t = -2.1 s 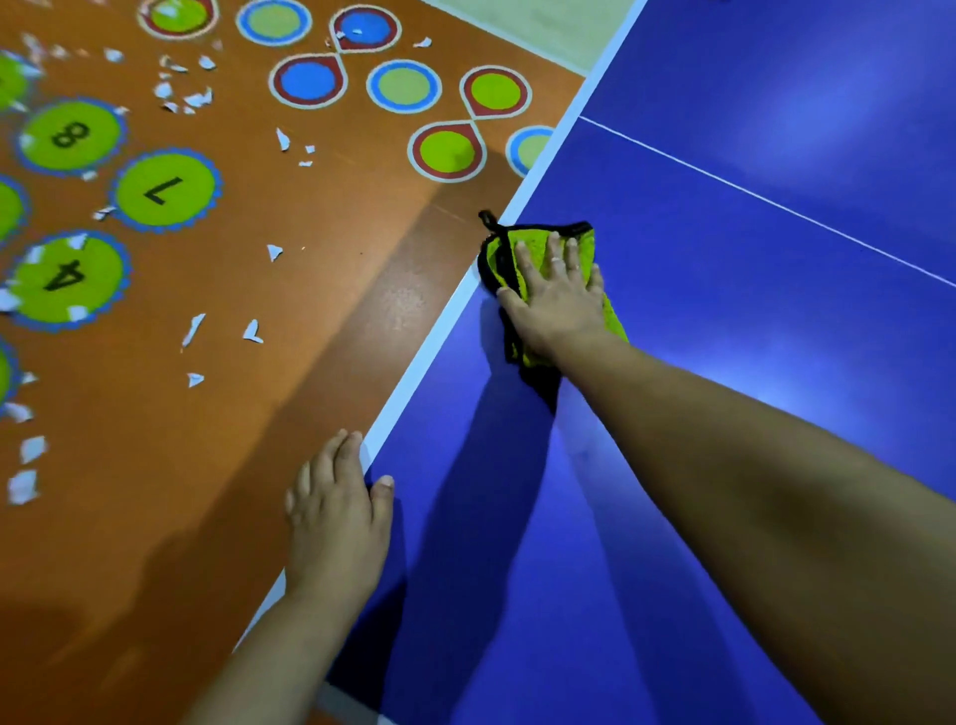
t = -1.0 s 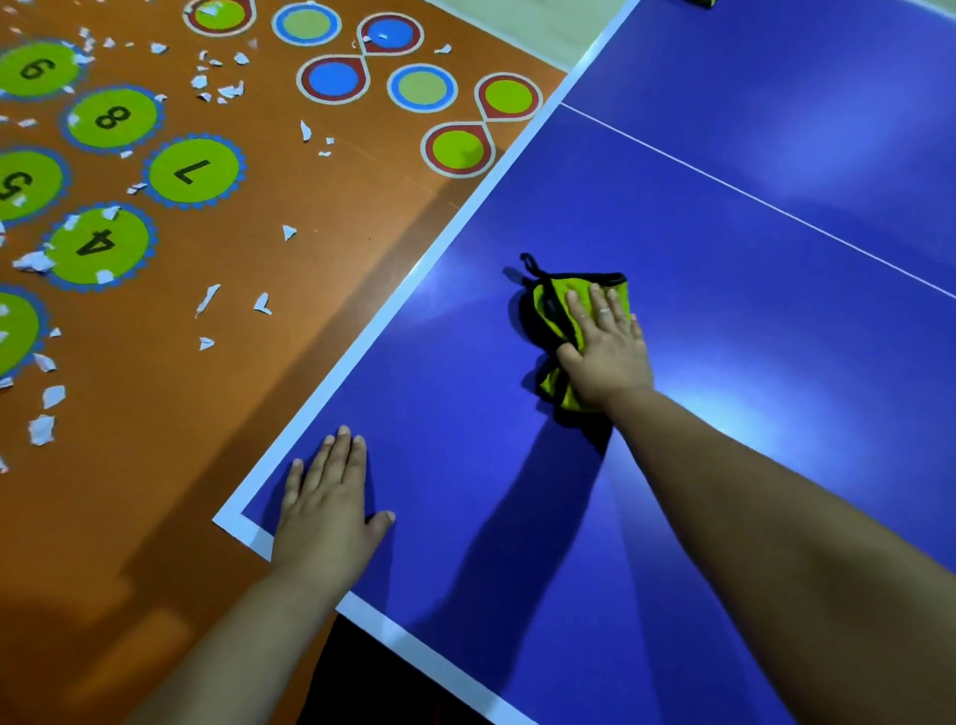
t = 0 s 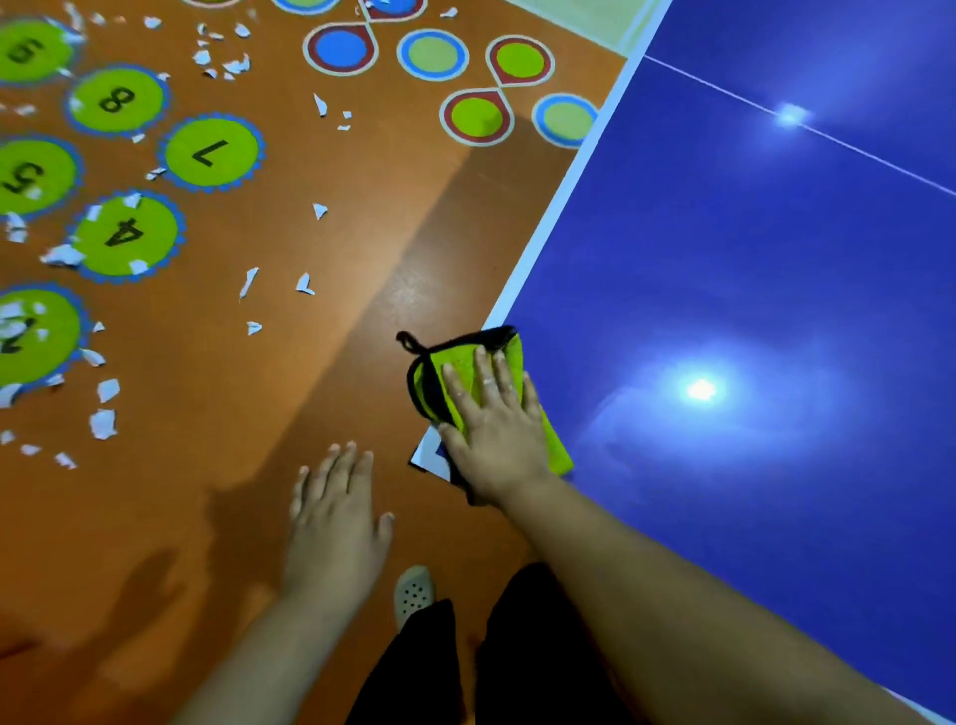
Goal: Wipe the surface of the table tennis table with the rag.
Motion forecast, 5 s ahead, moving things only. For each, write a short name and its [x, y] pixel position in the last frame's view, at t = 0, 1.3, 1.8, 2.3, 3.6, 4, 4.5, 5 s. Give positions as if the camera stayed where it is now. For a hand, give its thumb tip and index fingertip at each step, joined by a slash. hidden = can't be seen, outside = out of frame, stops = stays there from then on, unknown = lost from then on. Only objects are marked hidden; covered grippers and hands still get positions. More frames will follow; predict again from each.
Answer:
yellow-green rag with black trim: [485, 408] [719, 482] [483, 449] [561, 514] [830, 562] [720, 466] [672, 468] [483, 445]
left hand: [397, 493]/[367, 428] [467, 502]/[465, 427] [400, 526]/[369, 453] [495, 546]/[474, 462] [794, 498]/[765, 484] [634, 516]/[669, 490] [537, 489]/[555, 471] [341, 433]/[363, 424]
right hand: [443, 416]/[449, 361] [682, 475]/[726, 427] [443, 458]/[460, 391] [542, 543]/[537, 466] [899, 578]/[917, 569] [785, 530]/[771, 521] [656, 444]/[719, 423] [418, 462]/[475, 414]

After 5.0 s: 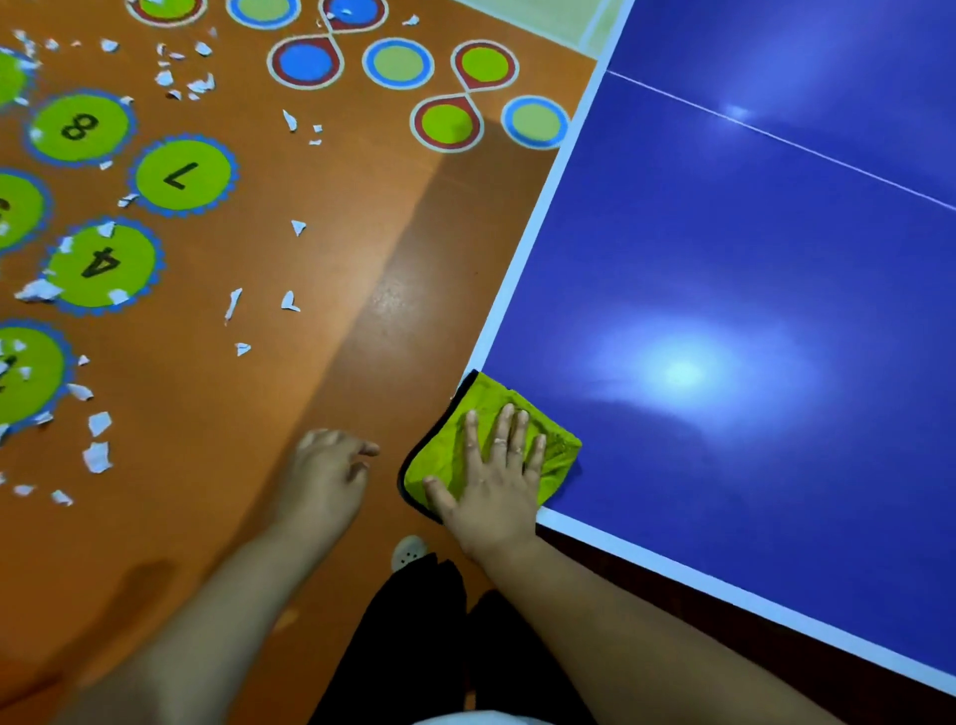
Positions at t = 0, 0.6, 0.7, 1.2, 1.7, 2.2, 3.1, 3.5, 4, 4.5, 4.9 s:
yellow-green rag with black trim: [487, 453] [524, 357] [536, 328] [594, 167] [649, 96] [665, 175] [560, 449] [628, 383] [729, 225] [821, 178] [828, 249]
left hand: [357, 454]/[375, 444] [401, 394]/[419, 386] [412, 376]/[432, 366] [541, 249]/[511, 202] [575, 226]/[531, 179] [578, 226]/[533, 183] [512, 374]/[485, 325] [569, 341]/[550, 290] [703, 288]/[682, 221] [737, 249]/[716, 210] [736, 275]/[731, 236]
right hand: [429, 474]/[476, 424] [474, 355]/[515, 307] [490, 323]/[527, 279] [557, 161]/[575, 128] [624, 96]/[623, 67] [636, 177]/[636, 144] [533, 472]/[520, 412] [602, 391]/[595, 340] [701, 225]/[705, 191] [795, 181]/[802, 150] [800, 250]/[797, 215]

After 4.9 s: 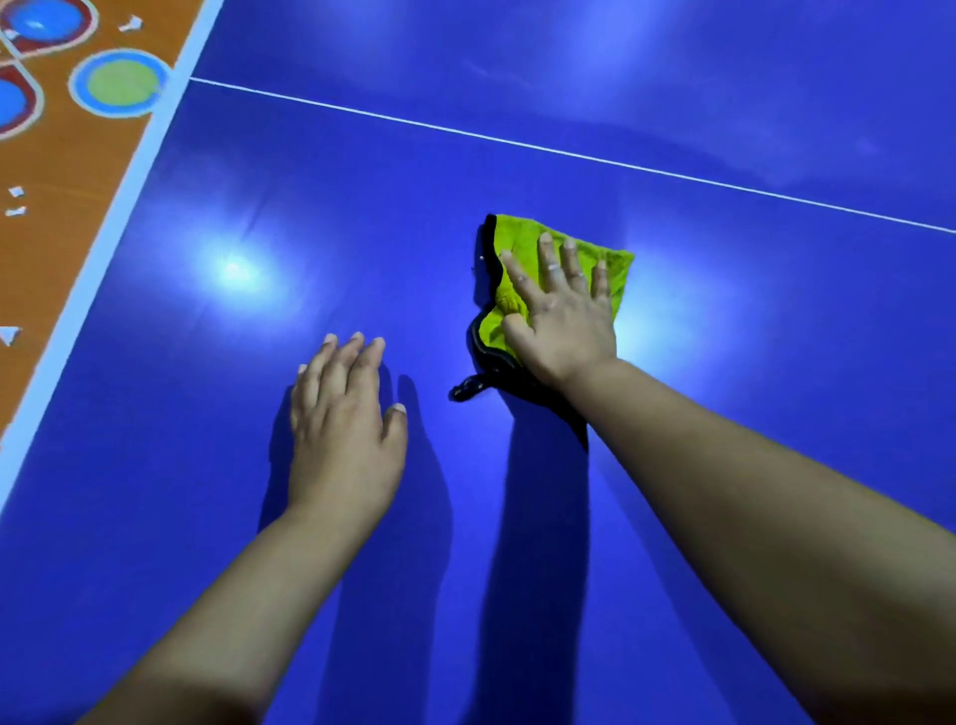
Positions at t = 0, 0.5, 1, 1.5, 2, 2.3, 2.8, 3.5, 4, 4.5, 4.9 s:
yellow-green rag with black trim: [553, 299] [396, 641] outside [539, 676] [675, 321] [732, 238] [762, 337] outside outside [804, 558] [875, 340]
left hand: [390, 400]/[372, 334] outside/[139, 652] outside outside/[296, 646] [591, 452]/[570, 382] [655, 368]/[636, 309] [657, 443]/[634, 379] outside outside [703, 675]/[685, 585] [816, 455]/[797, 395]
right hand: [509, 314]/[506, 252] [337, 685]/[330, 561] outside [482, 711]/[489, 576] [630, 326]/[645, 269] [700, 247]/[702, 199] [724, 352]/[723, 292] outside/[532, 682] outside [746, 560]/[777, 482] [836, 342]/[853, 290]

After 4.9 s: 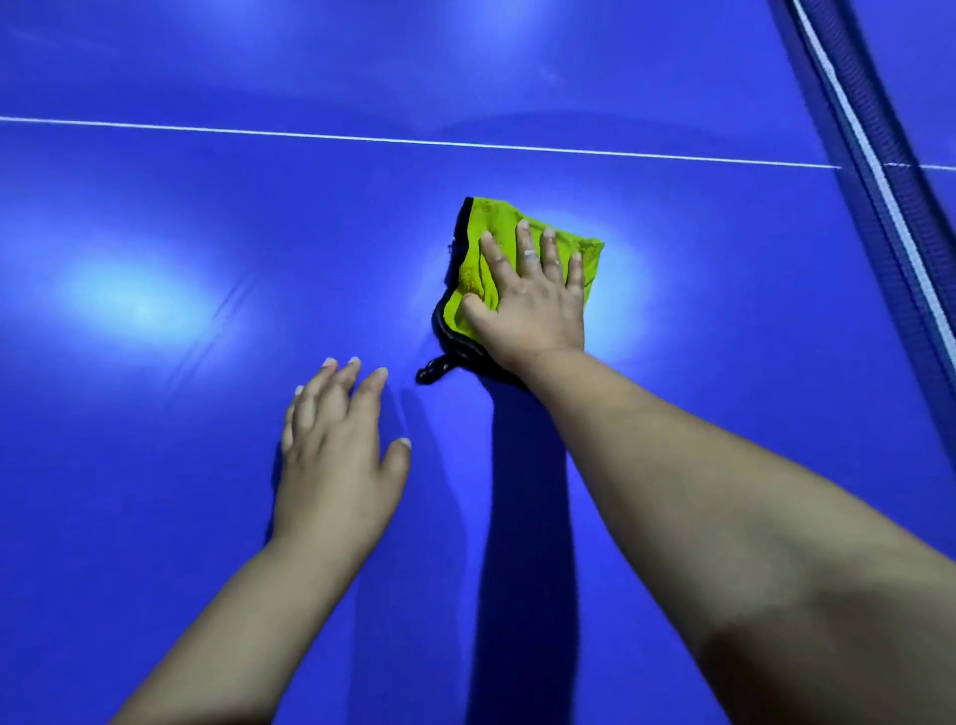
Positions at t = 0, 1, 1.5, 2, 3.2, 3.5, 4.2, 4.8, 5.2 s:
yellow-green rag with black trim: [518, 284] [532, 502] outside outside [730, 190] [784, 272] outside outside [846, 423]
left hand: [397, 435]/[376, 367] [332, 646]/[298, 559] outside outside [696, 356]/[681, 293] [670, 444]/[648, 377] outside outside [819, 549]/[785, 477]
right hand: [470, 294]/[488, 231] [470, 536]/[483, 435] outside outside [715, 206]/[707, 152] [759, 291]/[767, 229] outside outside/[769, 708] [843, 451]/[800, 379]

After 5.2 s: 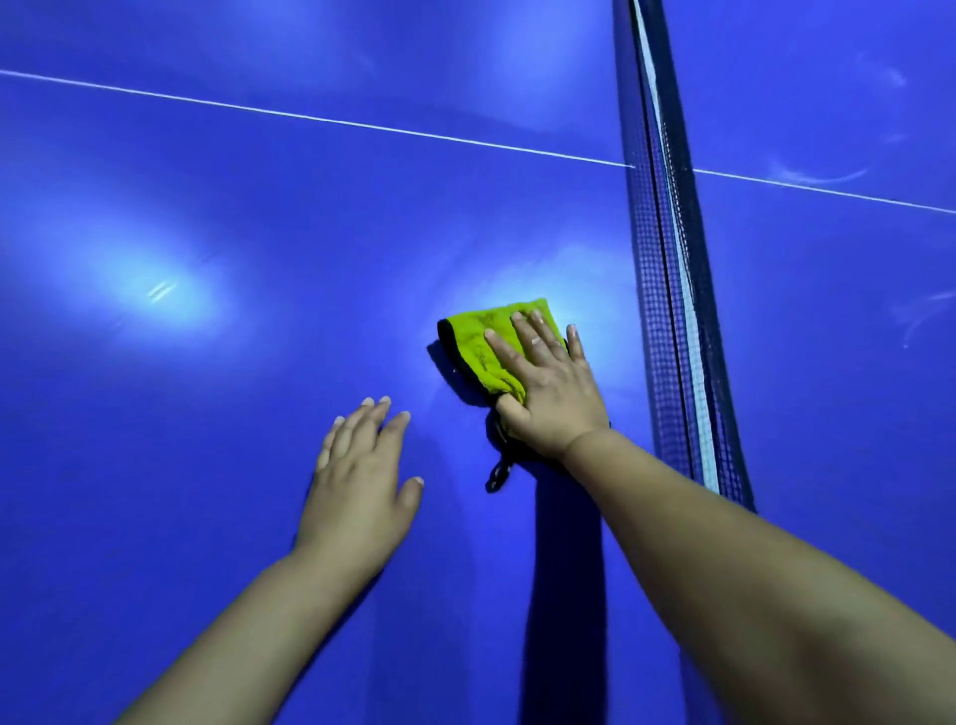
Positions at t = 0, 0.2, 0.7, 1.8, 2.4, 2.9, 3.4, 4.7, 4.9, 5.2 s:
yellow-green rag with black trim: [518, 371] [552, 259] [603, 189] [477, 715] [596, 479] [633, 260] [651, 325] outside outside outside
left hand: [419, 462]/[405, 395] [474, 372]/[465, 317] [505, 322]/[499, 270] [389, 629]/[394, 537] [465, 540]/[471, 466] [529, 386]/[527, 328] [535, 447]/[532, 382] outside outside outside
right hand: [504, 393]/[489, 328] [544, 279]/[531, 227] [596, 209]/[584, 165] outside/[429, 676] [581, 511]/[576, 437] [623, 278]/[618, 233] [637, 349]/[628, 296] outside outside outside

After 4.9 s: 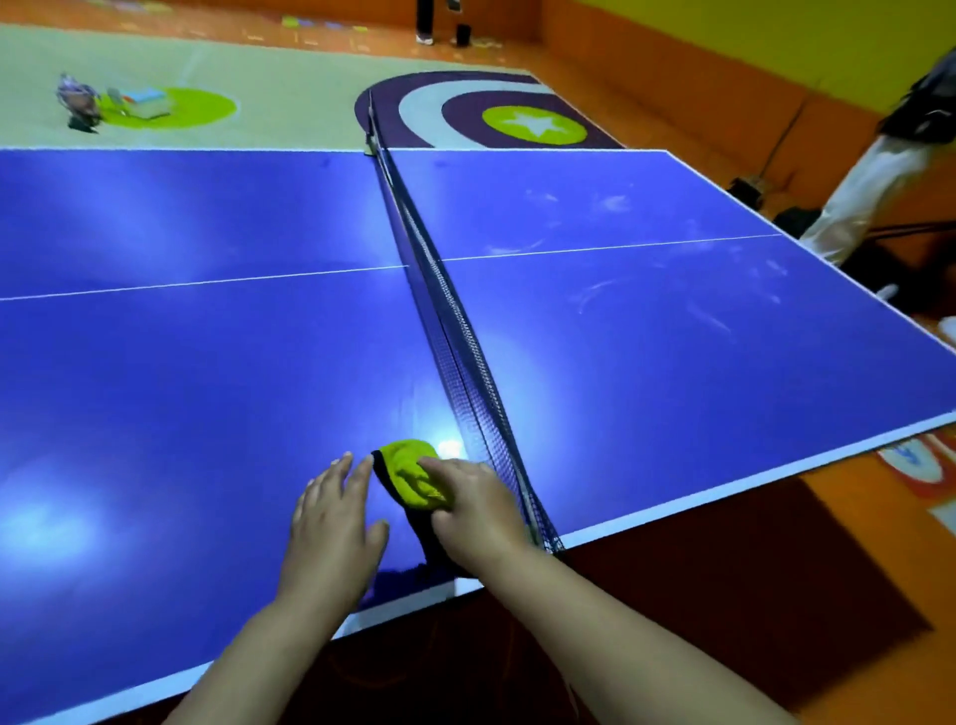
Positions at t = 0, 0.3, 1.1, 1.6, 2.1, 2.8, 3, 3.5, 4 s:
yellow-green rag with black trim: [415, 478] [615, 443] [661, 446] [585, 480] [521, 417] [460, 289] [454, 270] [482, 275] [538, 360]
left hand: [380, 513]/[363, 449] [560, 478]/[536, 422] [577, 496]/[575, 462] [521, 513]/[496, 508] [509, 473]/[491, 467] [474, 358]/[466, 325] [472, 356]/[463, 325] [479, 367]/[462, 328] [492, 386]/[484, 370]
right hand: [446, 508]/[419, 454] [644, 476]/[615, 416] [687, 460]/[651, 425] [596, 535]/[558, 514] [510, 447]/[482, 430] [443, 304]/[431, 295] [436, 282]/[425, 273] [466, 279]/[455, 266] [522, 376]/[499, 359]

